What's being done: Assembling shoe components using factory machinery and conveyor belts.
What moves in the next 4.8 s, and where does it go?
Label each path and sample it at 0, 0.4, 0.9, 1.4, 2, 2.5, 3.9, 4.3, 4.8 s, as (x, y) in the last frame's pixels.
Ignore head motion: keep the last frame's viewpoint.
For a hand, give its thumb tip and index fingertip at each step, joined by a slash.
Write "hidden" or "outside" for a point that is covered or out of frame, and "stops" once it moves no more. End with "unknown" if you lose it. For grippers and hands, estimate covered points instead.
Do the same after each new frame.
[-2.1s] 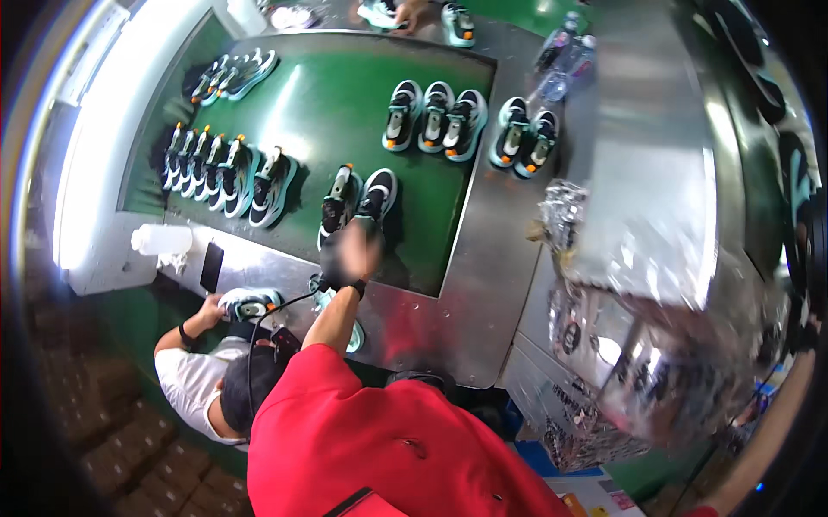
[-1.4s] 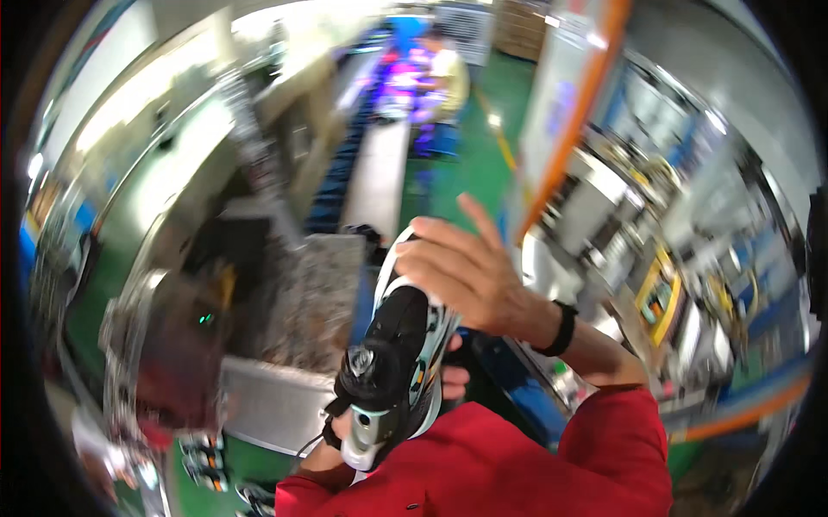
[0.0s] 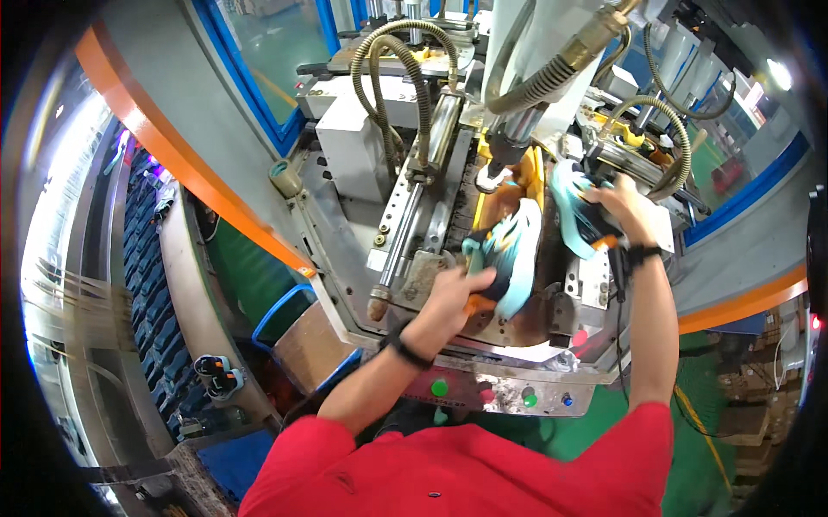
black and mint sneaker: (506, 261) (304, 397) (335, 508) outside outside outside hidden hidden hidden
black and mint sneaker: (581, 209) (505, 207) (504, 216) hidden hidden hidden hidden hidden hidden
black and mint sneaker: hidden hidden hidden hidden hidden hidden (587, 413) (540, 233) (516, 226)
black and mint sneaker: hidden hidden hidden hidden hidden hidden (354, 410) (611, 317) (643, 249)
left hand: (490, 272)/(492, 270) (329, 432)/(322, 409) (359, 493)/(361, 485) outside outside outside (361, 475)/(330, 426) (522, 247)/(495, 231) (506, 222)/(503, 225)
right hand: (592, 196)/(609, 189) (529, 185)/(541, 175) (418, 352)/(414, 346) (299, 347)/(291, 338) unknown

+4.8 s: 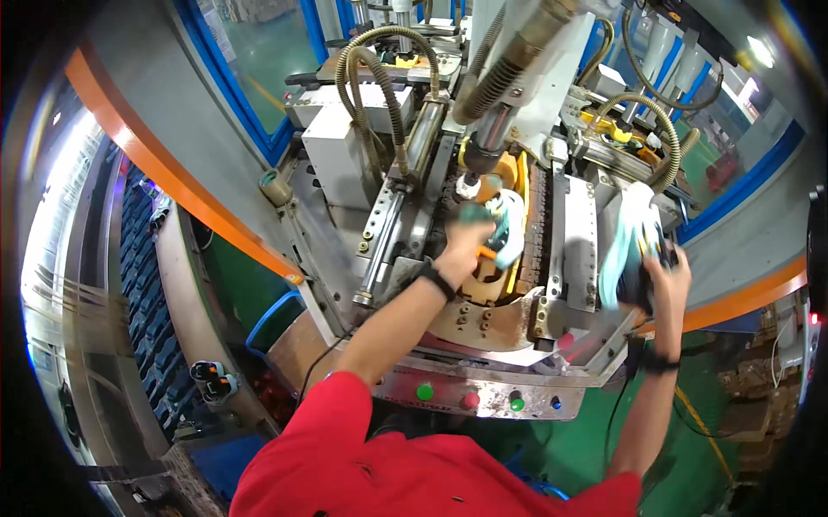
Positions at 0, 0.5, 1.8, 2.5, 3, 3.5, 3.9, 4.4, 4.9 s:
black and mint sneaker: (499, 229) (306, 361) (346, 413) outside outside outside hidden hidden hidden
black and mint sneaker: (634, 251) (497, 216) (508, 220) hidden hidden hidden hidden hidden hidden
black and mint sneaker: hidden hidden hidden hidden hidden hidden hidden outside (400, 379)
left hand: (492, 225)/(490, 228) (305, 405)/(304, 382) (332, 433)/(333, 423) (344, 515)/(346, 511) outside outside outside outside/(186, 514) (396, 410)/(358, 361)
right hand: (647, 259)/(656, 245) (495, 198)/(511, 184) (541, 33)/(555, 27) unknown

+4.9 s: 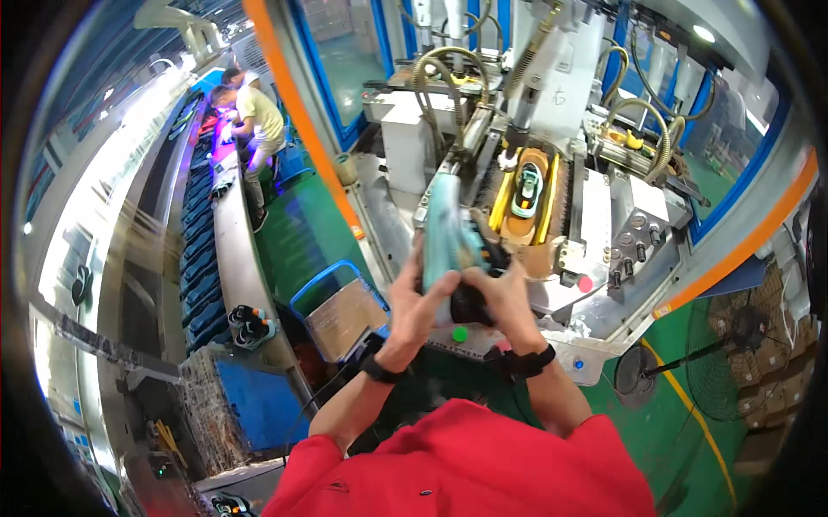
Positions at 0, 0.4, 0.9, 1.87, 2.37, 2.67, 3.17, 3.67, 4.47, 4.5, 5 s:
black and mint sneaker: (527, 190) (522, 178) (536, 206) (387, 299) (388, 307) (396, 315) (347, 394) (321, 516) outside stops
black and mint sneaker: (457, 252) (613, 263) (613, 199) (534, 176) (534, 176) (534, 176) (534, 176) hidden hidden hidden hidden
left hand: (451, 273)/(426, 237) (528, 195)/(502, 185) (528, 211)/(529, 216) (368, 332)/(367, 332) (372, 335)/(375, 335) (377, 345)/(380, 343) (358, 414)/(359, 408) (330, 511)/(342, 512) outside outside (301, 507)/(299, 505)
right hand: (467, 274)/(482, 247) (623, 279)/(637, 261) (618, 187)/(630, 183) (445, 321)/(444, 310) (552, 102)/(572, 92) (545, 53)/(552, 47) unknown

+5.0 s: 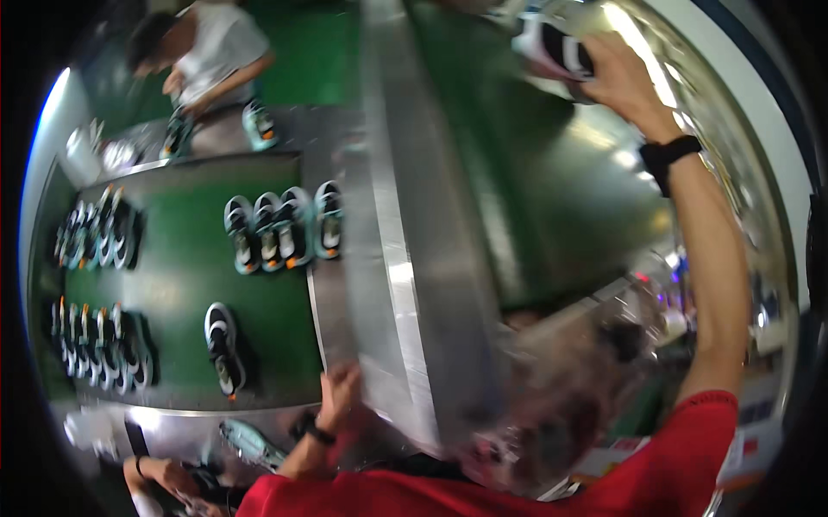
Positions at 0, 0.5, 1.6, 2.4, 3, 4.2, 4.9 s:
black and mint sneaker: hidden hidden outside outside outside outside (303, 425)
black and mint sneaker: (556, 54) (732, 456) outside outside outside outside hidden
left hand: (351, 376)/(354, 372) (601, 497)/(616, 439) outside outside outside outside (294, 401)/(287, 394)
right hand: (587, 74)/(584, 46) (694, 491)/(748, 452) outside outside outside outside (680, 490)/(687, 480)

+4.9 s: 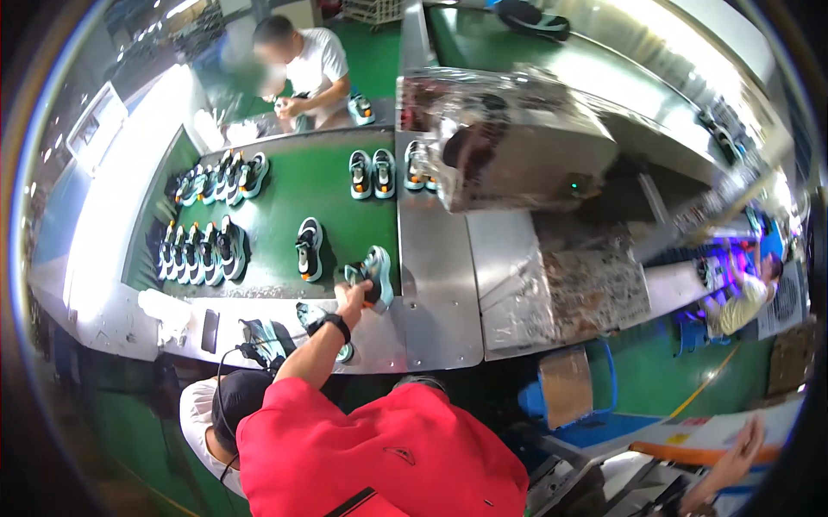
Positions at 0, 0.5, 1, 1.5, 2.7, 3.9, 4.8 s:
black and mint sneaker: (370, 278) (341, 241) (321, 241) (304, 249) stops
black and mint sneaker: hidden hidden hidden hidden outside (611, 483) (596, 503)
black and mint sneaker: hidden hidden (583, 31) (624, 49) outside outside outside
left hand: (369, 283)/(365, 282) (354, 269)/(332, 259) (326, 267)/(309, 257) (422, 278)/(423, 273) outside (602, 469)/(601, 465) (586, 485)/(586, 478)

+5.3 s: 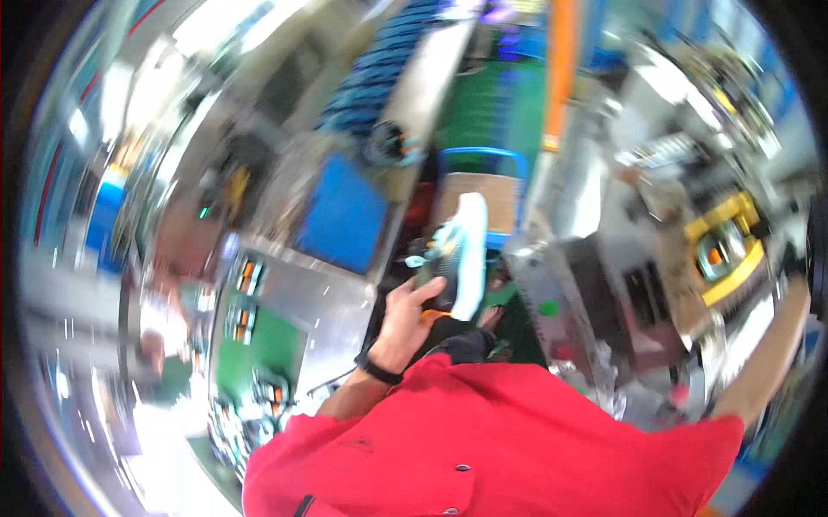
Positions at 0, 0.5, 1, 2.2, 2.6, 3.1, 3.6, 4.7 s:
black and mint sneaker: (455, 261) (331, 344) (279, 382) (244, 358) stops
left hand: (438, 281)/(442, 272) (332, 350)/(336, 350) (287, 386)/(284, 390) (285, 223)/(274, 212) stops
right hand: (794, 179)/(801, 174) (715, 119)/(725, 116) (456, 76)/(461, 70) (317, 126)/(337, 122) stops

